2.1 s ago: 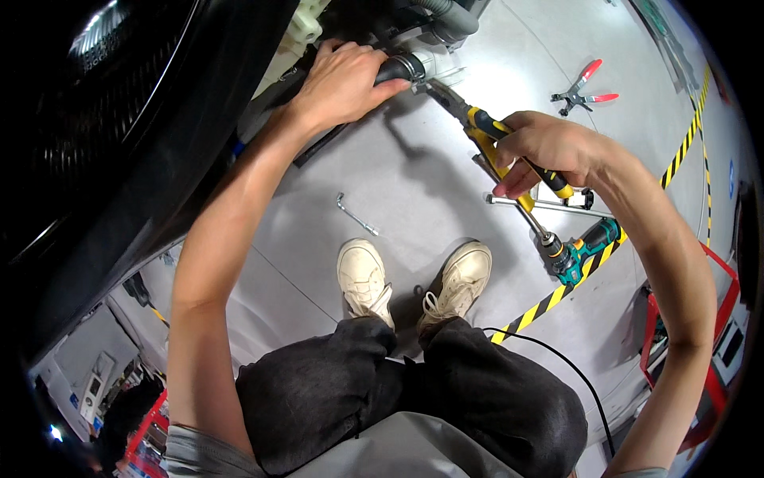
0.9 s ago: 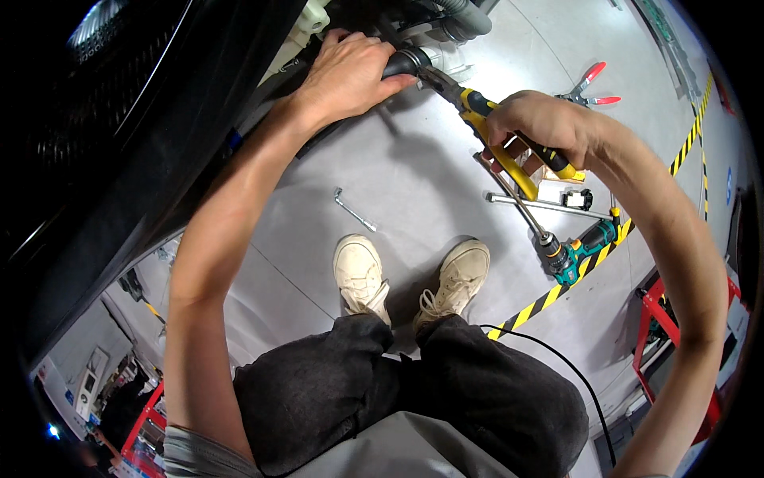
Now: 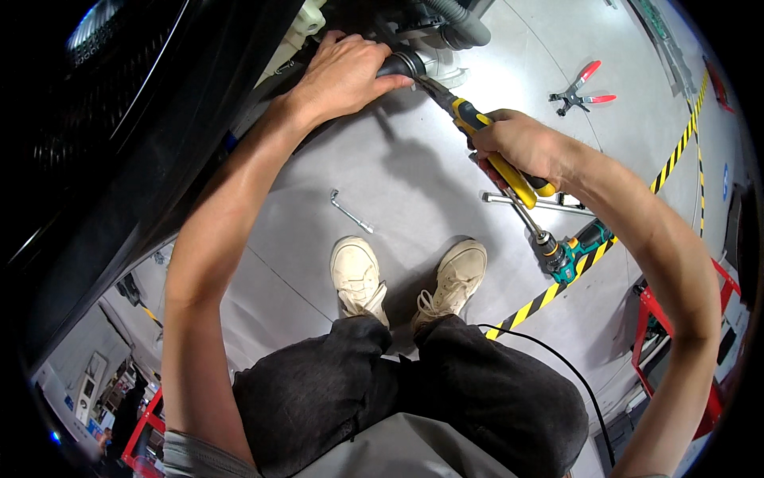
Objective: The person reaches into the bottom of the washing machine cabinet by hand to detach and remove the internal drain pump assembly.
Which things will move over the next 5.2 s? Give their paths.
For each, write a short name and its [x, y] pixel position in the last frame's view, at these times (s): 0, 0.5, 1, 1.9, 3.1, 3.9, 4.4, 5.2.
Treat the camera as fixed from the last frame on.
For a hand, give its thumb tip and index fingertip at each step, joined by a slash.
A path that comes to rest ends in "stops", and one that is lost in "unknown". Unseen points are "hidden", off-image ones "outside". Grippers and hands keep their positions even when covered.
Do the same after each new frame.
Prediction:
yellow and black pliers: [476, 127] [468, 136] [441, 149] [455, 140] [467, 131] [533, 140] [528, 142] [522, 115]
drain pump assembly with black rubber hose: [405, 65] [404, 68] [401, 69] [407, 65] [408, 64] [398, 50] [382, 16] [416, 37]
left hand: [402, 85]/[382, 54] [398, 91]/[370, 68] [396, 92]/[363, 74] [383, 89]/[368, 67] [366, 109]/[343, 70] [397, 71]/[373, 44] [390, 29]/[364, 10] [415, 47]/[407, 35]
right hand: [477, 147]/[484, 157] [465, 155]/[472, 164] [437, 175]/[439, 167] [454, 165]/[453, 160] [468, 162]/[471, 148] [526, 154]/[530, 140] [524, 156]/[532, 140] [521, 129]/[529, 114]

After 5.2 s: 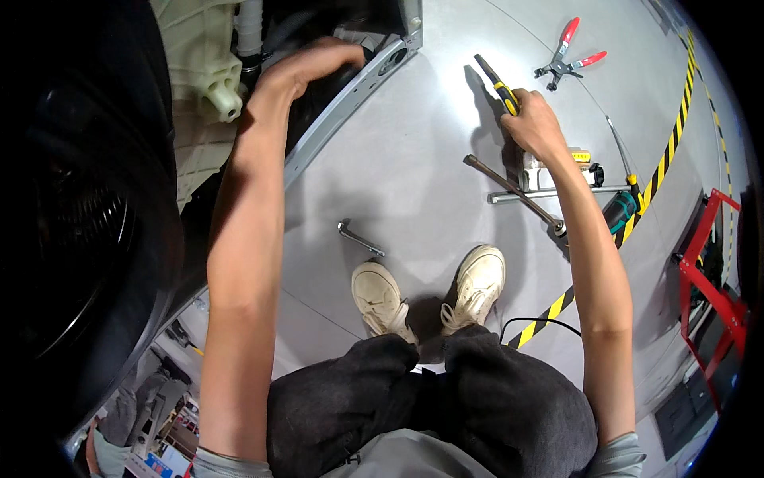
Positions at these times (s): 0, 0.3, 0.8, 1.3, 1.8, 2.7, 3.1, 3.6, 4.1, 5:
yellow and black pliers: [507, 99] [499, 99] [493, 95] [491, 95] [496, 88] [480, 81] [480, 80] [482, 80] stops
drain pump assembly with black rubber hose: [369, 53] hidden hidden hidden hidden hidden [336, 28] [337, 29] [340, 64] [341, 64]
left hand: [368, 65]/[362, 52] [370, 34]/[335, 34] [366, 24]/[338, 22] [360, 33]/[338, 33] [359, 26]/[326, 18] [348, 30]/[323, 22] [366, 36]/[341, 36] [364, 40]/[343, 42] [312, 127]/[300, 116] [297, 102]/[307, 99]
right hand: [509, 115]/[516, 95] [502, 115]/[507, 97] [498, 110]/[502, 97] [497, 112]/[498, 93] [493, 100]/[502, 78] [479, 94]/[488, 72] [483, 94]/[490, 72] [486, 92]/[491, 71] [499, 101]/[497, 71] [503, 99]/[498, 71]

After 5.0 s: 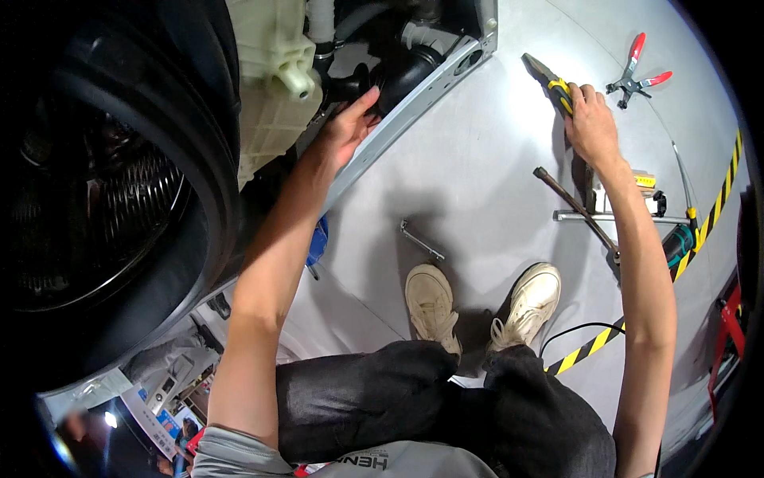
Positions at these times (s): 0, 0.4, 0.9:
yellow and black pliers: [561, 97] [584, 112] [584, 112]
drain pump assembly with black rubber hose: [420, 60] [418, 60] [422, 40]
left hand: [374, 93]/[384, 92] [395, 141]/[379, 129] [439, 21]/[415, 27]
right hand: [576, 115]/[573, 85] [516, 98]/[514, 64] [461, 64]/[458, 56]

